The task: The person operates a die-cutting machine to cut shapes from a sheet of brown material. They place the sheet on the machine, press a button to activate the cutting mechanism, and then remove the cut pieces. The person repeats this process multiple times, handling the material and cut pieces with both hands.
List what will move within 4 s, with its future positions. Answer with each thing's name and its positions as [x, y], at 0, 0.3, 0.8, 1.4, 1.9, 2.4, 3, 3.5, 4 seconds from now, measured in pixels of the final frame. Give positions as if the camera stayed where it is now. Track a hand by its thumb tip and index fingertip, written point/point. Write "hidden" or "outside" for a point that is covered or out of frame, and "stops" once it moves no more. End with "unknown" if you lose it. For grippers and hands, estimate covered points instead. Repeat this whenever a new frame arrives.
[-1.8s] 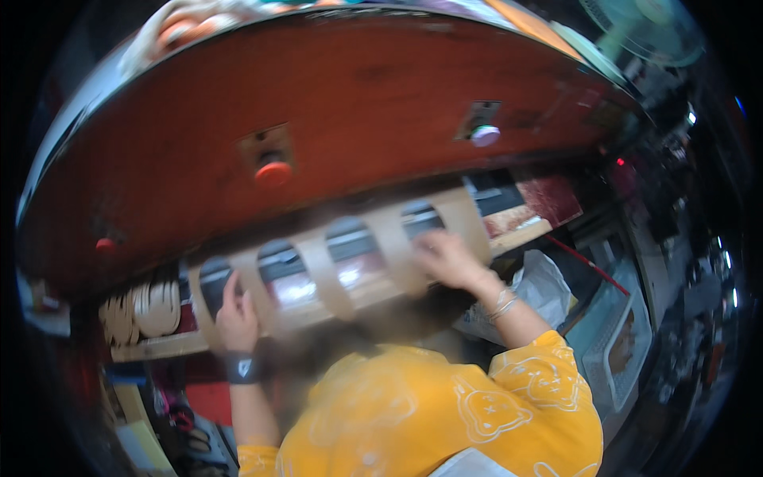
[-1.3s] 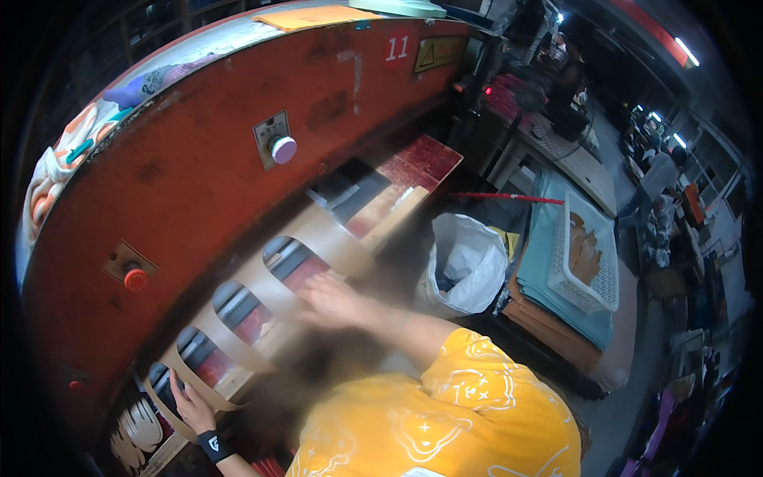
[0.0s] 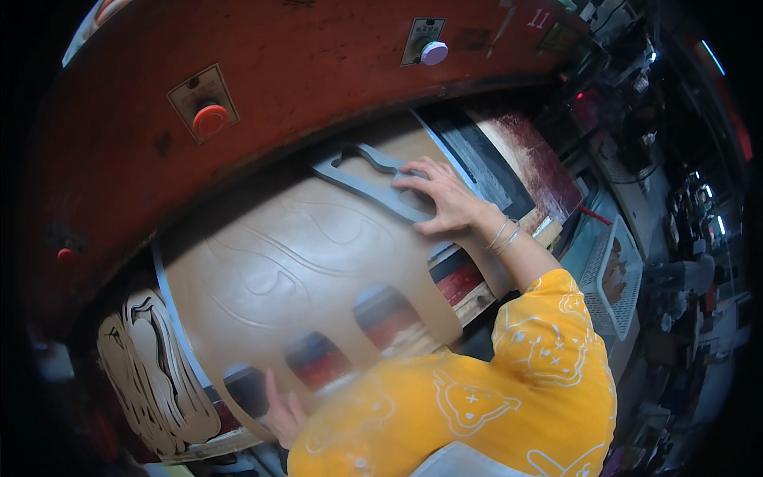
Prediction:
grey metal sole-shaped cutting die: [379, 182] [409, 187] [409, 187] [409, 187] [409, 187] [423, 244] [527, 240] stops
brown sheet with cut-out holes: [324, 262] [331, 264] [338, 267] [343, 277] [339, 270] [354, 308] [356, 305] [357, 319] [376, 343]
red sliding press table with white board: [364, 304] [364, 304] [365, 296] [366, 292] [370, 308] [380, 373] stops
left hand: [290, 396]/[266, 372] [291, 389]/[277, 370] [297, 394]/[286, 380] [286, 383]/[273, 368] [304, 401]/[294, 384] [271, 465]/[249, 455] [267, 464]/[254, 453] [423, 407]/[417, 393] [423, 329]/[413, 297]
right hand: [423, 224]/[400, 186] [458, 167]/[475, 131] [525, 161]/[551, 131] [488, 257]/[487, 239] [491, 246]/[495, 226] [486, 297]/[471, 250] [524, 292]/[525, 291] [512, 323]/[503, 326] [523, 325]/[517, 329]

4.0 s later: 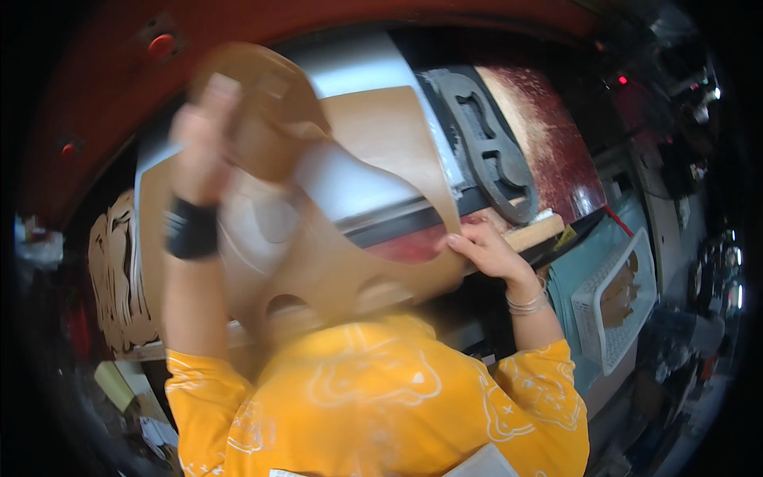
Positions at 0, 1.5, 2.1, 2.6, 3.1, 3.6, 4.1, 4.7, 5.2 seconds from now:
brown sheet with cut-out holes: [308, 233] [253, 245] [249, 246] [271, 233] stops
brown sole-shaped cut pieces: [262, 119] hidden hidden hidden [181, 132] [260, 188] [197, 132] [231, 142] [266, 90]
brown inner offcut pieces: hidden hidden hidden hidden hidden hidden [226, 172] [276, 203] [423, 180]
right hand: [448, 240]/[444, 249] [249, 292]/[260, 292] [231, 294]/[239, 303] [236, 267]/[222, 225] [346, 158]/[333, 130] [339, 191]/[331, 170] [235, 139]/[237, 117] [261, 158]/[287, 116] [469, 143]/[463, 127]

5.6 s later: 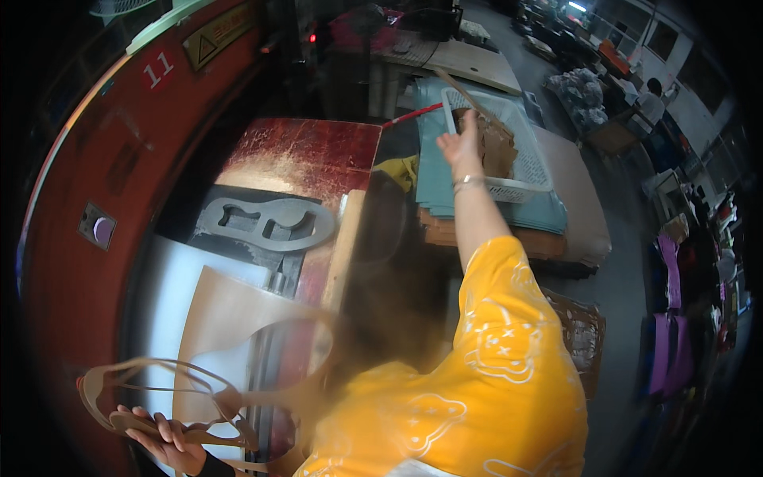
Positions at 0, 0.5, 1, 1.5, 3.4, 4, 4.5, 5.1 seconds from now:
brown sheet with cut-out holes: [244, 352] [244, 352] [244, 352] [263, 353] [502, 379] stops
brown sole-shaped cut pieces: [173, 399] [151, 346] hidden [113, 459] stops
right hand: [470, 110]/[455, 125] [102, 359]/[91, 349] [172, 341]/[162, 339] [275, 262]/[262, 232] outside outside outside outside

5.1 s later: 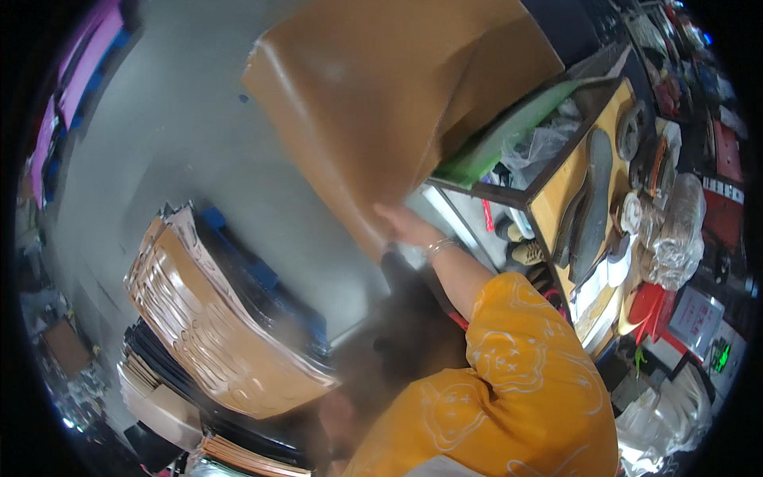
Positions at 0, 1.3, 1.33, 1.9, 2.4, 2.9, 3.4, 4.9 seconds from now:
plain brown sheet: [381, 101] [421, 171] [413, 167] hidden hidden outside outside outside
left hand: [333, 391]/[336, 387] [259, 220]/[267, 210] [261, 219]/[269, 209] [293, 462]/[279, 452] outside outside outside outside
right hand: [373, 205]/[366, 206] [418, 206]/[405, 210] [418, 209]/[408, 216] outside unknown

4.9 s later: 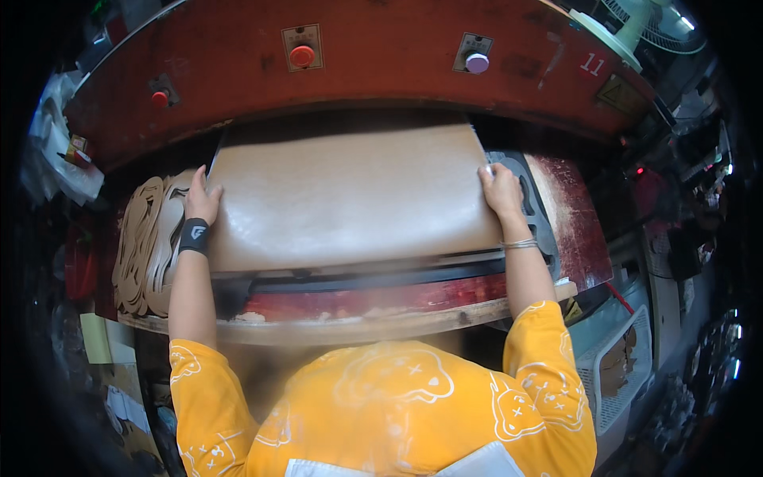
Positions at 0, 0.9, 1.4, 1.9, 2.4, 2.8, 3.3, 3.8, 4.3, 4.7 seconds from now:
grey metal sole-shaped cutting die: [531, 209] [505, 205] [240, 186] [230, 190] [221, 207] [221, 207] [221, 207] [221, 207] [221, 207] [251, 293]
plain brown sheet: [349, 197] [339, 197] [337, 271] stops
red sliding press table with white board: [364, 284] [364, 284] [364, 284] [364, 284] [364, 284] [346, 277] [325, 257] [327, 254] [343, 307] [352, 348]
left hand: [218, 192]/[202, 172] [219, 232]/[214, 218] [230, 248]/[222, 228] [228, 266]/[218, 242] [225, 268]/[216, 243] [245, 311]/[244, 301] [246, 292]/[242, 295] [247, 290]/[242, 295] [267, 357]/[261, 361] [281, 410]/[273, 411]
right hand: [484, 175]/[492, 173] [510, 226]/[505, 189] [246, 215]/[253, 177] [237, 222]/[239, 183] [245, 218]/[250, 180] [488, 98]/[530, 102] [409, 209]/[421, 198] [329, 308]/[328, 281] [235, 287]/[236, 232] [260, 328]/[246, 279]

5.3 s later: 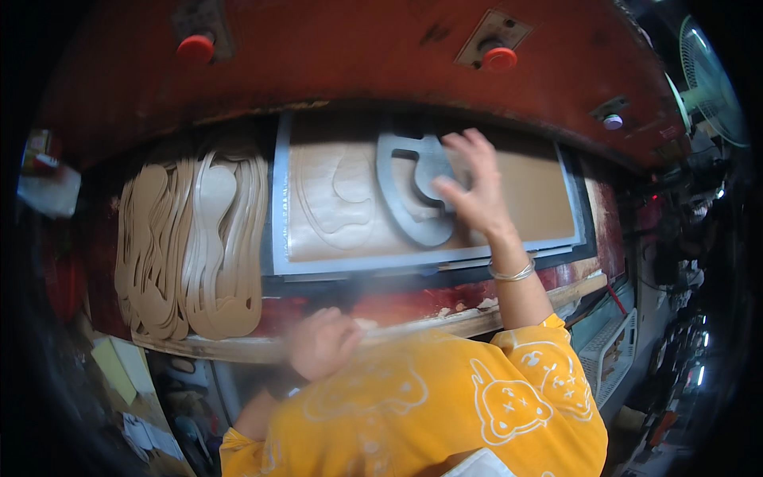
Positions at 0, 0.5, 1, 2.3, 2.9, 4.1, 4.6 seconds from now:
grey metal sole-shaped cutting die: [416, 181] [416, 181] hidden [478, 144] [485, 194] [485, 194] [508, 150]
red sliding press table with white board: [381, 284] [413, 265] [398, 272] [414, 258] [428, 263] [430, 263] [430, 252]
left hand: [358, 330]/[349, 332] [344, 299]/[338, 301] [348, 297]/[331, 303] [363, 306]/[343, 311] [353, 298]/[345, 300] [354, 298]/[336, 310] [356, 304]/[339, 314]
right hand: [448, 182]/[460, 139] [632, 156]/[642, 162] [454, 307]/[454, 288] [465, 186]/[467, 145] [622, 131]/[639, 142] [492, 229]/[505, 197] [503, 191]/[504, 149]

